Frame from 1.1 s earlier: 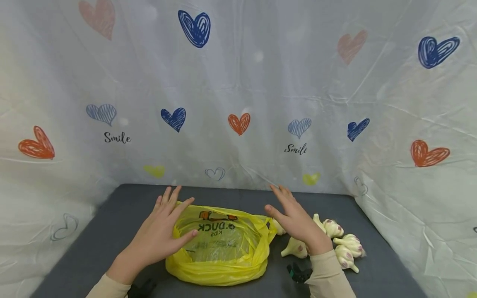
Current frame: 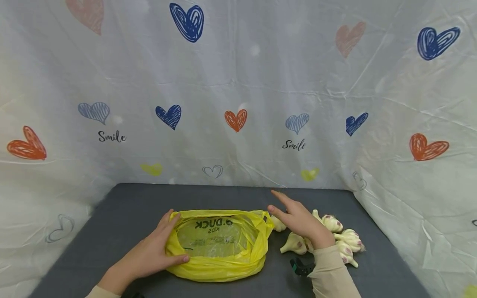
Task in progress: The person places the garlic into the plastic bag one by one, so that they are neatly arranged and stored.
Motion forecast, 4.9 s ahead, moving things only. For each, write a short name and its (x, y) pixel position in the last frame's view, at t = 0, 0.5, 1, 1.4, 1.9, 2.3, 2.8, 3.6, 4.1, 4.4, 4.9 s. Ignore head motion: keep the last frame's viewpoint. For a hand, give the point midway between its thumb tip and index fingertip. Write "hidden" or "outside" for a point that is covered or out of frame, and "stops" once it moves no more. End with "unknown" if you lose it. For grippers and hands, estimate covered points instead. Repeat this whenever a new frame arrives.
white garlic bulb: (278, 223) (278, 223) (278, 223) (276, 221) (277, 221) (276, 220) (277, 214) (273, 200) (250, 205) (239, 208) (215, 211)
right hand: (268, 199) (268, 209) (270, 215) (271, 217) (272, 221) (273, 221) (271, 213) (268, 200) (247, 205) (234, 207) (212, 212)

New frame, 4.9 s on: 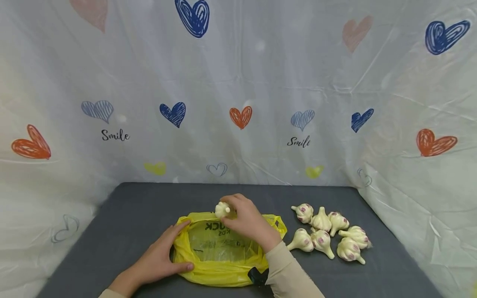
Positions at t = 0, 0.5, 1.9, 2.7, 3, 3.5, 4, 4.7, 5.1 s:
white garlic bulb: (222, 210) (210, 219) (198, 232) stops
right hand: (218, 211) (204, 220) (194, 232) (194, 227) (198, 220) (212, 207) (234, 194) (267, 188) (281, 189)

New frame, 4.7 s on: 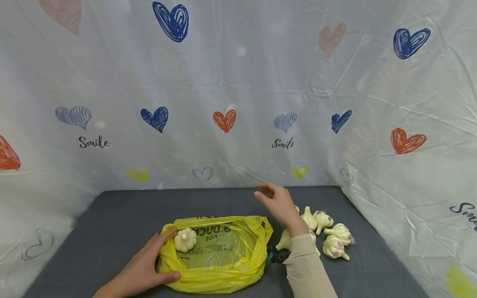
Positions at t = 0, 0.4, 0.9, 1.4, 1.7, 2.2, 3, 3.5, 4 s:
purple-streaked garlic bulb: (289, 214) (289, 214) (289, 214) (286, 217) (285, 216) (283, 216) (281, 215) (278, 210) (269, 203)
right hand: (253, 190) (267, 191) (276, 194) (277, 202) (277, 206) (276, 210) (274, 209) (271, 205) (263, 197)

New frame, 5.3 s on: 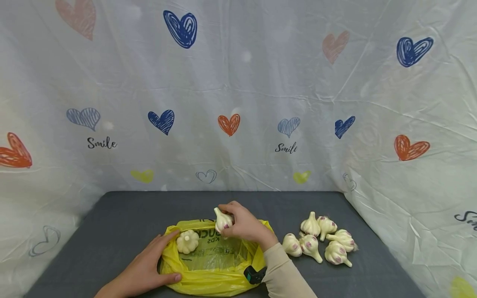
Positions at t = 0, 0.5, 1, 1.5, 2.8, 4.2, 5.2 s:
purple-streaked garlic bulb: (224, 222) (212, 231) (207, 237) (206, 239) (210, 237) stops
right hand: (217, 219) (204, 232) (201, 241) (202, 244) (207, 225) (233, 207) (260, 196)

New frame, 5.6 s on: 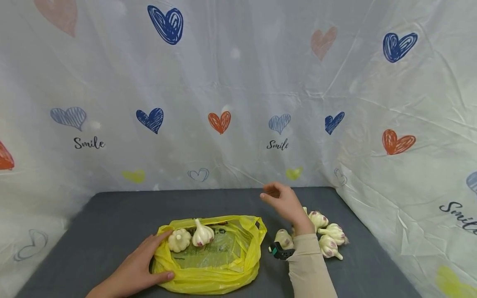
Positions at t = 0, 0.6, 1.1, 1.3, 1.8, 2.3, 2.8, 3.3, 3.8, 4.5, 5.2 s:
long-stemmed garlic bulb: (301, 224) (301, 224) (301, 224) (301, 224) (301, 224) (301, 224) (301, 224) (301, 224) (298, 225) (294, 222) (285, 217)
right hand: (260, 192) (265, 192) (272, 192) (275, 192) (279, 194) (278, 196) (285, 194) (287, 206) (290, 212) (285, 216) (278, 211)

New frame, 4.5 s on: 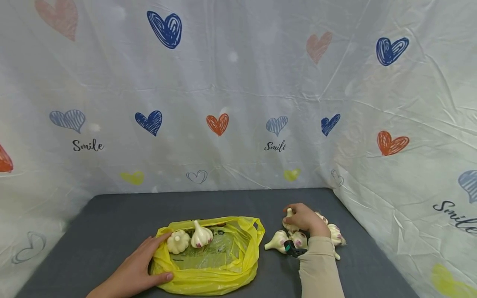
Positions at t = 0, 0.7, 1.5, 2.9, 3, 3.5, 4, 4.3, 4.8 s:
long-stemmed garlic bulb: (291, 222) (282, 216) (268, 211) (249, 208) (247, 208) (236, 215) (226, 222) (220, 229) (220, 236)
right hand: (283, 216) (276, 211) (263, 205) (237, 198) (235, 199) (222, 208) (212, 218) (207, 223) (206, 226)

